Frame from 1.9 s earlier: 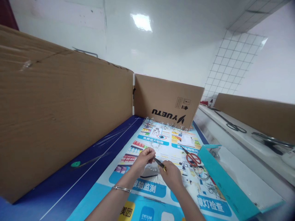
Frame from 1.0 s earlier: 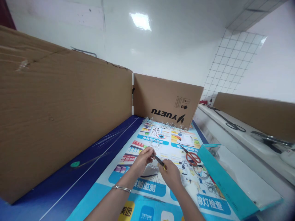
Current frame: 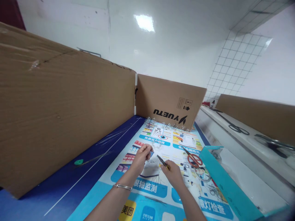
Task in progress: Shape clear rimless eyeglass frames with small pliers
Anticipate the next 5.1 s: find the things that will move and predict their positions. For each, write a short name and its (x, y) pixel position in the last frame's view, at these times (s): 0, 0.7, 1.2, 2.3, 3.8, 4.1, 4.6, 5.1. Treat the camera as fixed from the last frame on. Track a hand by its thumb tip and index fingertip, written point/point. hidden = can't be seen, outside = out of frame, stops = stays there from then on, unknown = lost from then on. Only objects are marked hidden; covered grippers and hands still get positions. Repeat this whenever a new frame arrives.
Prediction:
left hand: (151, 146)/(152, 150) (153, 148)/(154, 151) (155, 150)/(156, 153) stops

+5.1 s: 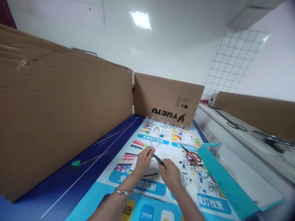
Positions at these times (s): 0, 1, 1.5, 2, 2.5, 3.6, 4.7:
small pliers with yellow handles: (161, 163) (162, 162) (161, 163) (161, 163) (161, 164) (161, 161) (164, 176)
clear rimless eyeglasses with dark temples: (152, 163) (152, 162) (151, 163) (152, 163) (152, 164) (147, 163) (146, 161)
left hand: (154, 150)/(156, 153) (152, 149)/(154, 151) (154, 149)/(155, 153) (154, 150)/(156, 153) (154, 149)/(155, 153) (150, 146)/(150, 150) (147, 147)/(147, 151)
right hand: (162, 165)/(162, 166) (161, 163)/(163, 168) (161, 165)/(162, 166) (161, 165)/(162, 167) (161, 166)/(162, 168) (159, 163)/(160, 167) (165, 177)/(171, 182)

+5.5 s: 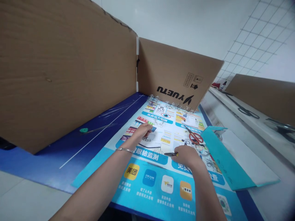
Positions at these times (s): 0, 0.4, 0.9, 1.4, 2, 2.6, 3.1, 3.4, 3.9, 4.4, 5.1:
small pliers with yellow handles: (172, 154) (173, 156) (170, 154) (173, 154) (171, 156) (168, 143) (174, 153) (167, 149) (163, 142) (160, 142) (156, 135)
clear rimless eyeglasses with dark temples: (151, 136) (151, 139) (151, 139) (152, 138) (152, 139) (151, 139) (147, 140) (146, 139) (149, 137) (146, 138) (147, 139)
left hand: (153, 126)/(152, 128) (153, 129)/(152, 131) (154, 130)/(153, 131) (154, 128)/(154, 130) (155, 130)/(154, 132) (154, 130)/(154, 131) (150, 132)/(150, 133) (148, 131)/(148, 133) (148, 129)/(149, 132) (146, 131)/(147, 133) (150, 134)/(150, 137)
right hand: (174, 157)/(177, 156) (175, 159)/(177, 157) (171, 158)/(174, 155) (175, 156)/(178, 155) (177, 157)/(176, 159) (174, 146)/(174, 145) (173, 156)/(180, 157) (164, 151)/(173, 156) (161, 145)/(168, 141) (159, 145)/(166, 143) (156, 139)/(162, 137)

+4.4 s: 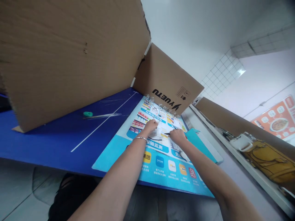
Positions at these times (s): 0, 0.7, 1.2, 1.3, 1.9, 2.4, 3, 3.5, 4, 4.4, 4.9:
clear rimless eyeglasses with dark temples: (156, 131) (158, 131) (160, 130) (161, 130) (167, 132) (168, 134) stops
left hand: (157, 124)/(157, 127) (161, 127)/(160, 129) (162, 123)/(161, 126) (163, 123)/(162, 126) (169, 126)/(168, 128) (170, 130)/(170, 132) (168, 131)/(168, 131) (168, 132)/(168, 132) (172, 132)/(171, 132) (171, 131)/(170, 132) (170, 131)/(168, 132)
right hand: (169, 136)/(173, 135) (169, 131)/(171, 130) (169, 130)/(169, 136) (170, 130)/(169, 136) (173, 131)/(170, 136) (174, 132)/(171, 136) (172, 135)/(171, 139) (174, 135)/(171, 139) (175, 134)/(173, 139) (175, 134)/(172, 138) (172, 134)/(172, 138)

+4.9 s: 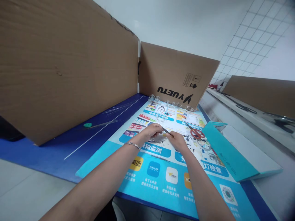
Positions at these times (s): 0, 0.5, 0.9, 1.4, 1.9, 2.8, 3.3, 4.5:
left hand: (163, 130)/(161, 131) (162, 128)/(162, 129) (160, 127)/(160, 126) (161, 128)/(161, 127) (162, 127)/(161, 127) (163, 125)/(162, 126) stops

